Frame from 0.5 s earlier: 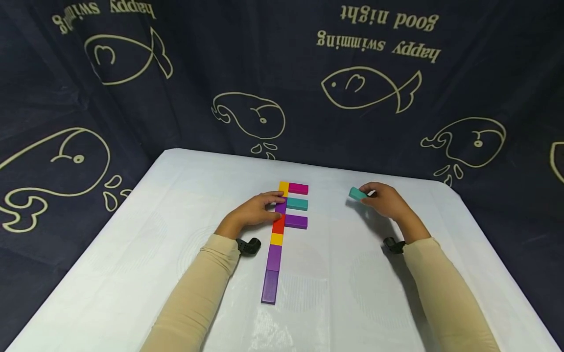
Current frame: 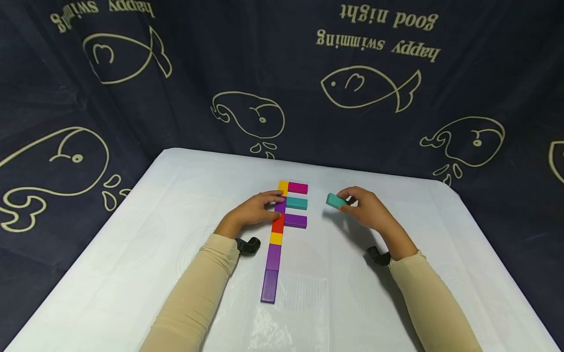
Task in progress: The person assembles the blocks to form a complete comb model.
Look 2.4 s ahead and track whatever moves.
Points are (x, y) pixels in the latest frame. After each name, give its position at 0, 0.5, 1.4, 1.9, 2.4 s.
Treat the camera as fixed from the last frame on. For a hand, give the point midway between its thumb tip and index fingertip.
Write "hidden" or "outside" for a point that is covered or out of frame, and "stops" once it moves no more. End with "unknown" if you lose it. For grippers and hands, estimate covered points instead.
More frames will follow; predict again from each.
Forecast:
teal rectangular block: (337, 201) (318, 218) (297, 237) (293, 242) (292, 241)
right hand: (340, 203) (320, 220) (299, 240) (295, 246) (293, 246)

